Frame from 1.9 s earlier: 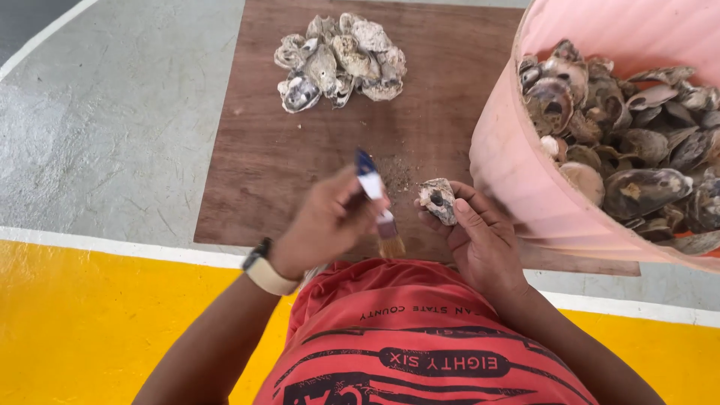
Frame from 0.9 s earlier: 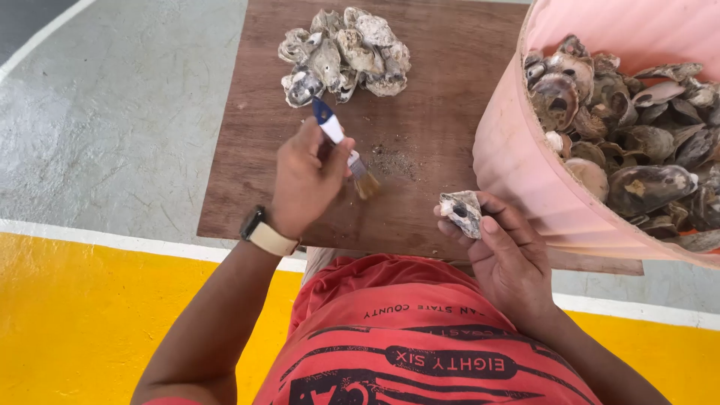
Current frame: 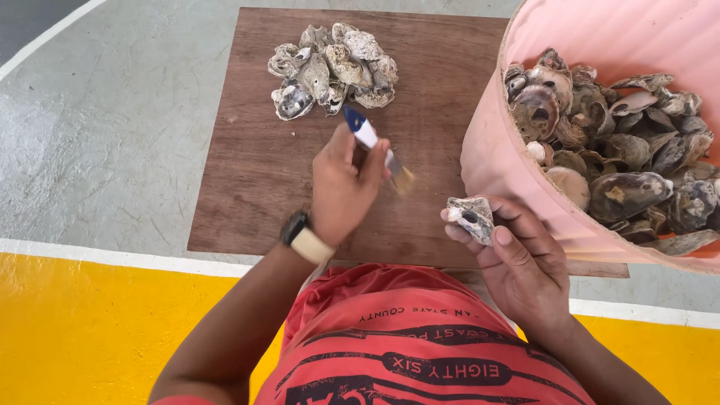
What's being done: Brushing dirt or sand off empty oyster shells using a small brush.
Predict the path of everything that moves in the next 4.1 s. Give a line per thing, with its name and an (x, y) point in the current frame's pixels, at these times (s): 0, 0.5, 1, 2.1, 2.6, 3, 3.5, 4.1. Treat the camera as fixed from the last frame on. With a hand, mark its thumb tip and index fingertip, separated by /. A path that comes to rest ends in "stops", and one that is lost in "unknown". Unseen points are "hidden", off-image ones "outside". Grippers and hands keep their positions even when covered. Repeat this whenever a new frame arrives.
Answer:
small paintbrush with white and blue handle: (377, 149) (369, 208) (322, 195) (361, 148) (355, 161) (357, 162) (364, 160) (370, 171)
small gray-white oyster shell: (471, 218) (447, 204) (422, 199) (381, 137) stops
left hand: (385, 141)/(375, 143) (376, 208)/(367, 204) (329, 193)/(327, 189) (357, 161)/(363, 143) (350, 171)/(354, 153) (353, 171)/(356, 152) (365, 172)/(366, 154) (370, 184)/(373, 163)
right hand: (503, 235)/(482, 202) (473, 211)/(457, 186) (445, 199)/(426, 183) (397, 144)/(389, 118) (397, 144)/(391, 116) (395, 147)/(388, 115) (396, 145)/(384, 117) (400, 145)/(386, 116)

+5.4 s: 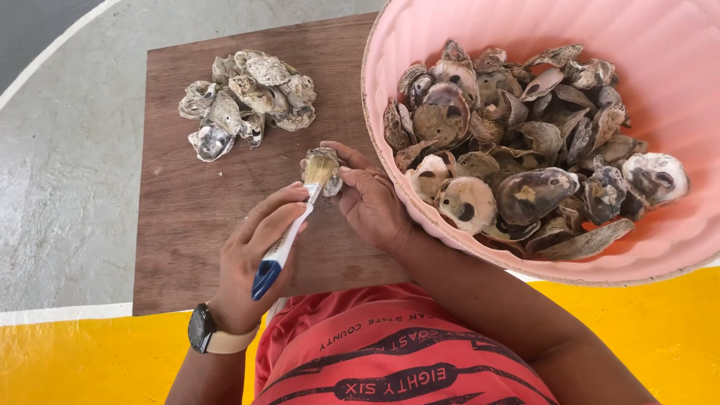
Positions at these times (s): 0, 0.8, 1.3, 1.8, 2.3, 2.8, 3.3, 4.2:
left hand: (301, 223)/(303, 204) (299, 232)/(304, 206) (304, 239)/(308, 215) (304, 239)/(304, 217) (294, 223)/(294, 200) (303, 230)/(307, 205) (302, 244)/(310, 215) (301, 236)/(307, 212)

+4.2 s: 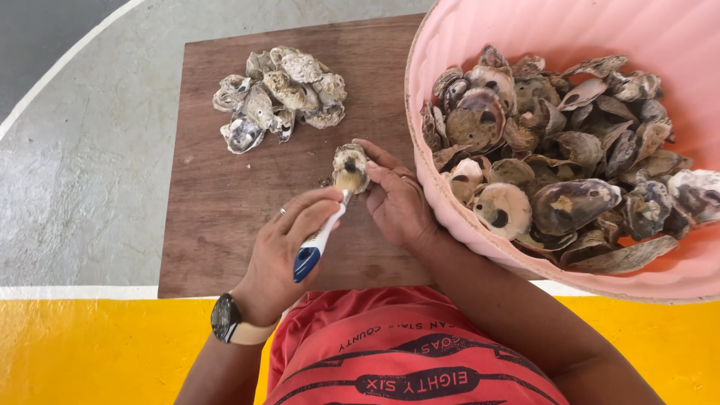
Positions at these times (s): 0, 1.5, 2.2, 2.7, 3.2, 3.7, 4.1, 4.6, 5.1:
small paintbrush with white and blue handle: (326, 225) (324, 219) (345, 228) (342, 239) (322, 232) (310, 223) (319, 224) (331, 224) (328, 230)
left hand: (329, 230)/(338, 206) (340, 213)/(339, 198) (351, 227)/(357, 213) (347, 234)/(352, 220) (328, 225)/(330, 208) (320, 215)/(318, 199) (326, 216)/(329, 199) (336, 226)/(339, 209) (335, 234)/(339, 214)

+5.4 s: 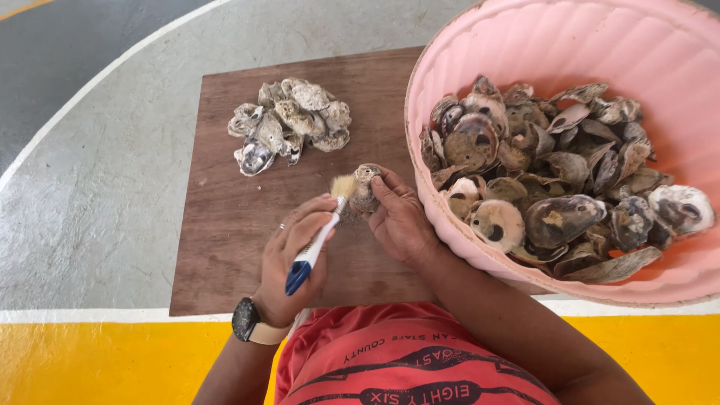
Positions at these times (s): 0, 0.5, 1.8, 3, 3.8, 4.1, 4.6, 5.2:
small paintbrush with white and blue handle: (321, 235) (333, 227) (324, 254) (333, 249) (334, 249) (350, 250) (314, 242) (343, 249)
left hand: (327, 229)/(329, 215) (335, 229)/(343, 206) (333, 248)/(334, 232) (340, 242)/(342, 228) (340, 241)/(343, 228) (355, 251)/(359, 234) (326, 233)/(323, 220) (351, 249)/(350, 234)
right hand: (378, 179)/(368, 169) (368, 191)/(360, 171) (377, 183)/(368, 165) (377, 182)/(363, 168) (378, 183)/(363, 170) (375, 182)/(360, 173) (385, 178)/(368, 170) (380, 178)/(365, 169)

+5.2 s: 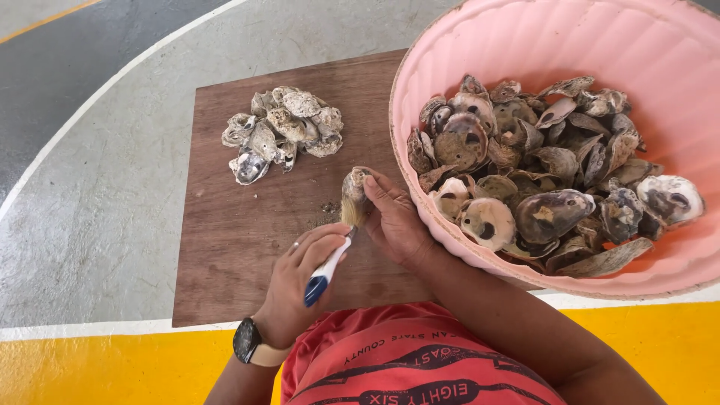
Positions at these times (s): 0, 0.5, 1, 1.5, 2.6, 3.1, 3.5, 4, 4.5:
small paintbrush with white and blue handle: (334, 254) (316, 246) (319, 244) (333, 246) (328, 253) (338, 251) (336, 251) (342, 253) (340, 259)
left hand: (343, 254)/(341, 239) (331, 239)/(327, 227) (327, 235)/(329, 221) (344, 249)/(347, 233) (339, 250)/(341, 235) (341, 261)/(344, 239) (339, 258)/(343, 238) (343, 260)/(351, 240) (339, 264)/(354, 238)
right hand: (371, 181)/(357, 173) (374, 183)/(354, 184) (375, 181)/(351, 185) (371, 186)/(349, 185) (371, 187)/(347, 184) (368, 186)/(345, 184) (369, 187)/(346, 186) (373, 185)/(346, 184) (377, 184)/(353, 183)

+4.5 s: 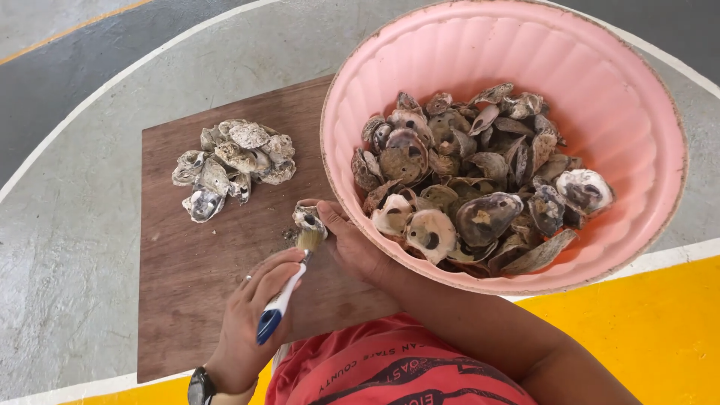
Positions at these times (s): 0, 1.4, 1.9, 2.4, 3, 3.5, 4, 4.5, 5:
small paintbrush with white and blue handle: (287, 287) (237, 248) (226, 253) (225, 284) (240, 302) (231, 306) (233, 293) (273, 274) (262, 267)
small gray-white oyster shell: (309, 219) (308, 162) stops
round brownish oyster shell: (404, 156) (404, 156) (404, 156) (404, 156) (407, 135) (249, 215) (298, 213) (298, 201) (302, 209)
left hand: (287, 292)/(297, 265) (242, 253)/(238, 230) (236, 259)/(234, 240) (242, 274)/(233, 264) (260, 287)/(248, 276) (251, 290)/(238, 281) (245, 279)/(236, 268) (284, 271)/(278, 252) (273, 264)/(266, 249)
right hand: (325, 204)/(302, 206) (313, 169)/(323, 142) (383, 385)/(365, 340) (446, 135)/(439, 115) (405, 140)/(405, 132) (266, 255)/(251, 220) (305, 223)/(307, 207) (312, 215)/(313, 209) (317, 217)/(310, 192)

